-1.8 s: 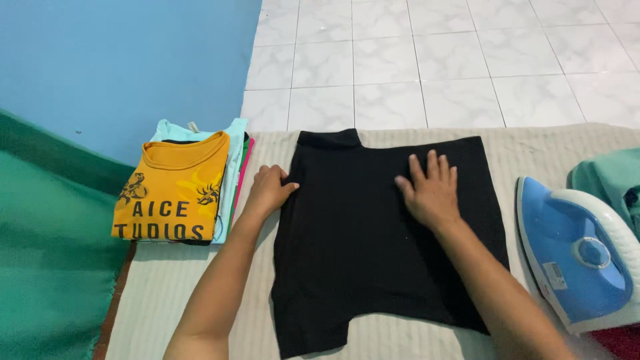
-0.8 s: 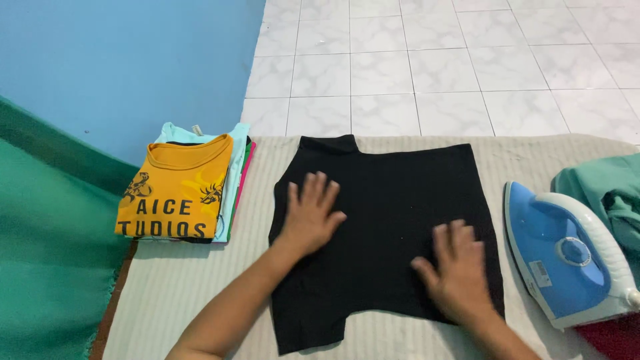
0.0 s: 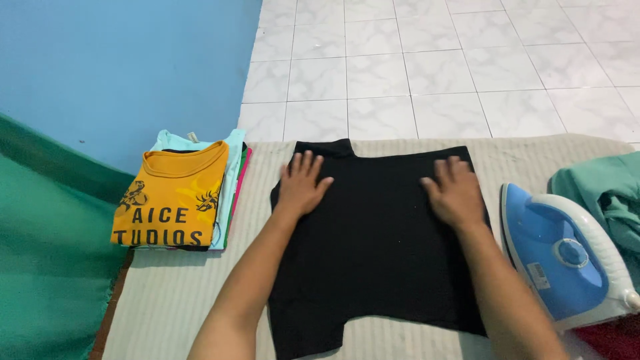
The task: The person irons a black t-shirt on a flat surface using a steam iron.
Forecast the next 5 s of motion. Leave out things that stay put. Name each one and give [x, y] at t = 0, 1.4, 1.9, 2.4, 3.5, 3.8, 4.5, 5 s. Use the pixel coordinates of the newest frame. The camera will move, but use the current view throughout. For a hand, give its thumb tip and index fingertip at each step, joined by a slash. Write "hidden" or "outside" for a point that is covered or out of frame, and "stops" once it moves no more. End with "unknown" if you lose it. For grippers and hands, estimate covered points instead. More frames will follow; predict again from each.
blue and white steam iron: [564, 256] [557, 255] [455, 261] [398, 239] [338, 199] [337, 195] [342, 244] [343, 257]
left hand: [330, 180]/[319, 156] [293, 198]/[278, 194] [286, 191]/[278, 182] [284, 188]/[281, 184] [280, 189]/[277, 184] [280, 189]/[277, 183] [288, 193]/[286, 184] [286, 193]/[284, 185]
right hand: [424, 182]/[441, 161] [567, 236]/[602, 235] [452, 255]/[474, 237] [379, 227]/[404, 208] [314, 188]/[336, 172] [316, 181]/[337, 166] [325, 251]/[332, 222] [329, 271]/[333, 238]

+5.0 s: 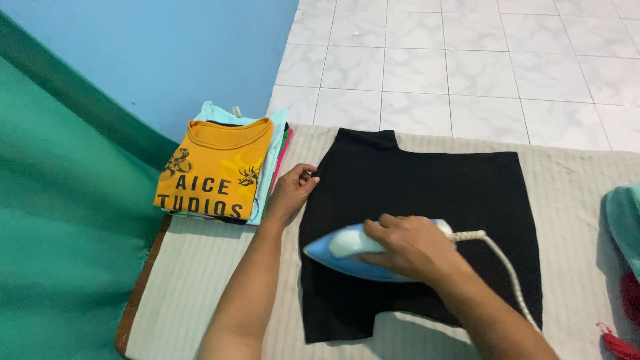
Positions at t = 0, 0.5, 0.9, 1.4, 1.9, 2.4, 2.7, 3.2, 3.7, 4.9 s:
blue and white steam iron: [372, 250] [372, 262] [419, 270] [376, 264] [422, 269] [505, 239] [483, 209] [440, 186] [477, 188] [462, 191]
black t-shirt: [418, 234] [419, 231] [420, 230] [421, 229] [419, 233] [416, 239] [414, 239] [414, 239] [414, 238] [405, 238]
left hand: [318, 180]/[317, 172] [321, 180]/[319, 174] [322, 180]/[321, 173] [322, 179]/[321, 173] [321, 179]/[318, 171] [338, 185]/[329, 165] [362, 217]/[362, 185] [347, 168]/[339, 150] [359, 134]/[341, 135] [336, 166]/[329, 149]
right hand: [358, 261]/[365, 229] [354, 275]/[363, 242] [407, 286]/[408, 251] [360, 278]/[368, 248] [413, 271]/[425, 246] [502, 215]/[538, 217] [475, 191]/[498, 179] [424, 173]/[448, 159] [464, 172]/[488, 154] [451, 166]/[484, 165]

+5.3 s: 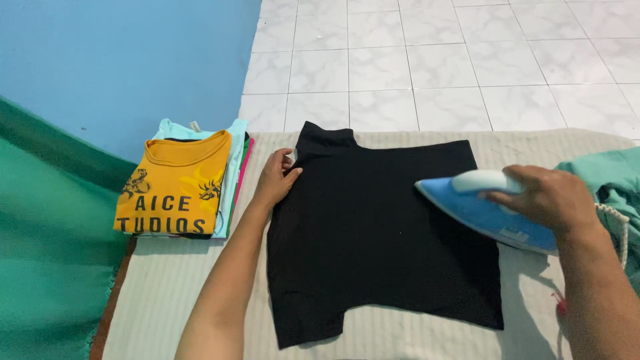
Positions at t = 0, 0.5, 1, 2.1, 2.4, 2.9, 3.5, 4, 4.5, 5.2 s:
blue and white steam iron: [492, 209] [437, 254] [485, 262] [555, 218] [555, 218] [554, 213] [536, 214] [468, 233] [420, 206] [387, 228]
left hand: [300, 170]/[290, 151] [291, 180]/[278, 164] [291, 180]/[277, 168] [311, 160]/[299, 154] [310, 154]/[302, 148] [307, 169]/[294, 151] [295, 228]/[270, 224] [275, 239]/[263, 227] [299, 176]/[287, 168] [296, 173]/[288, 163]
right hand: [487, 198]/[507, 173] [431, 264]/[435, 231] [492, 264]/[499, 237] [454, 160]/[467, 140] [454, 155]/[460, 148] [520, 170]/[552, 150] [543, 203]/[587, 203] [465, 227]/[491, 206] [408, 189]/[432, 182] [363, 218]/[387, 201]

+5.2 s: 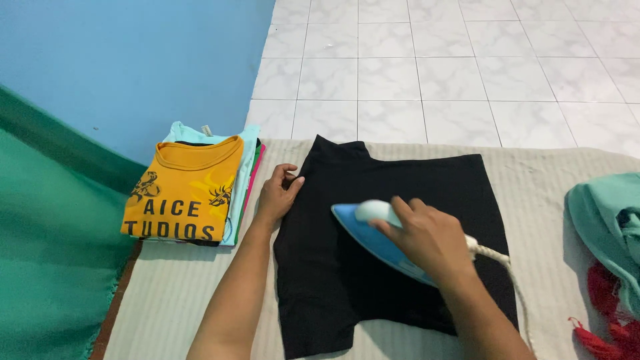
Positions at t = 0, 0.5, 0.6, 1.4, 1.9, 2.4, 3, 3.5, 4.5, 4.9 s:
blue and white steam iron: [392, 238] [395, 256] [385, 249] [490, 219] [415, 197] [389, 191] [499, 204] [455, 222] [387, 253] [356, 229]
right hand: [371, 228]/[396, 212] [375, 256]/[386, 230] [366, 246]/[380, 221] [482, 196]/[516, 197] [398, 183]/[416, 163] [362, 171]/[387, 159] [489, 174]/[520, 188] [443, 212]/[461, 188] [364, 258]/[377, 230] [332, 222]/[353, 204]

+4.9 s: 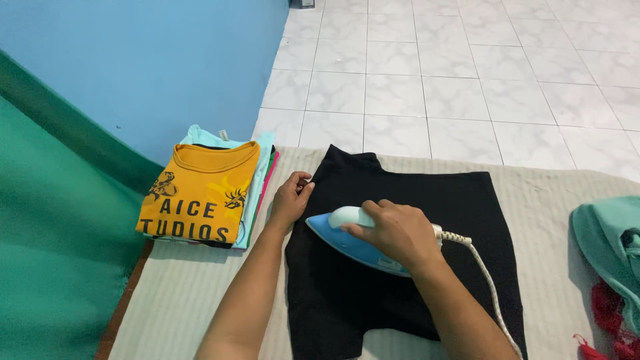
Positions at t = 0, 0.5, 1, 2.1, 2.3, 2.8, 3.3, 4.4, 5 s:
blue and white steam iron: [365, 238] [367, 268] [369, 277] [393, 211] [369, 201] [382, 210] [387, 208] [374, 204] [444, 225]
right hand: [345, 230]/[366, 213] [346, 275]/[363, 252] [349, 290]/[362, 262] [372, 196]/[397, 181] [347, 184]/[373, 175] [361, 194]/[385, 182] [366, 192]/[388, 180] [349, 183]/[376, 180] [427, 205]/[454, 198]

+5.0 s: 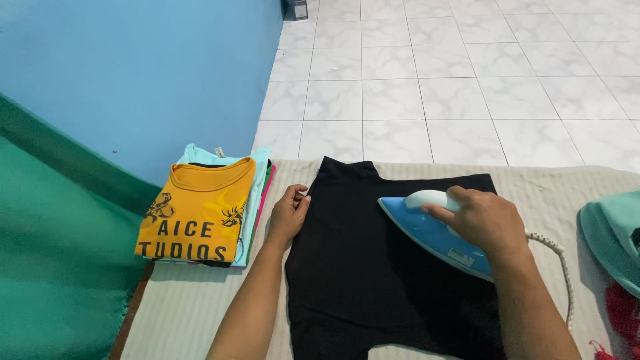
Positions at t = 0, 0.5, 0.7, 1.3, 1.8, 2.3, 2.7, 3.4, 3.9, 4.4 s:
blue and white steam iron: [442, 230] [392, 213] [364, 209] [393, 213] [503, 220] [524, 232] [516, 221] [526, 223] [528, 229] [530, 235]
right hand: [423, 210]/[451, 202] [369, 200]/[393, 185] [340, 195]/[365, 185] [371, 193]/[395, 183] [489, 194]/[523, 203] [510, 204]/[549, 194] [508, 188]/[549, 195] [524, 186]/[560, 205] [524, 190]/[555, 217] [531, 200]/[566, 223]

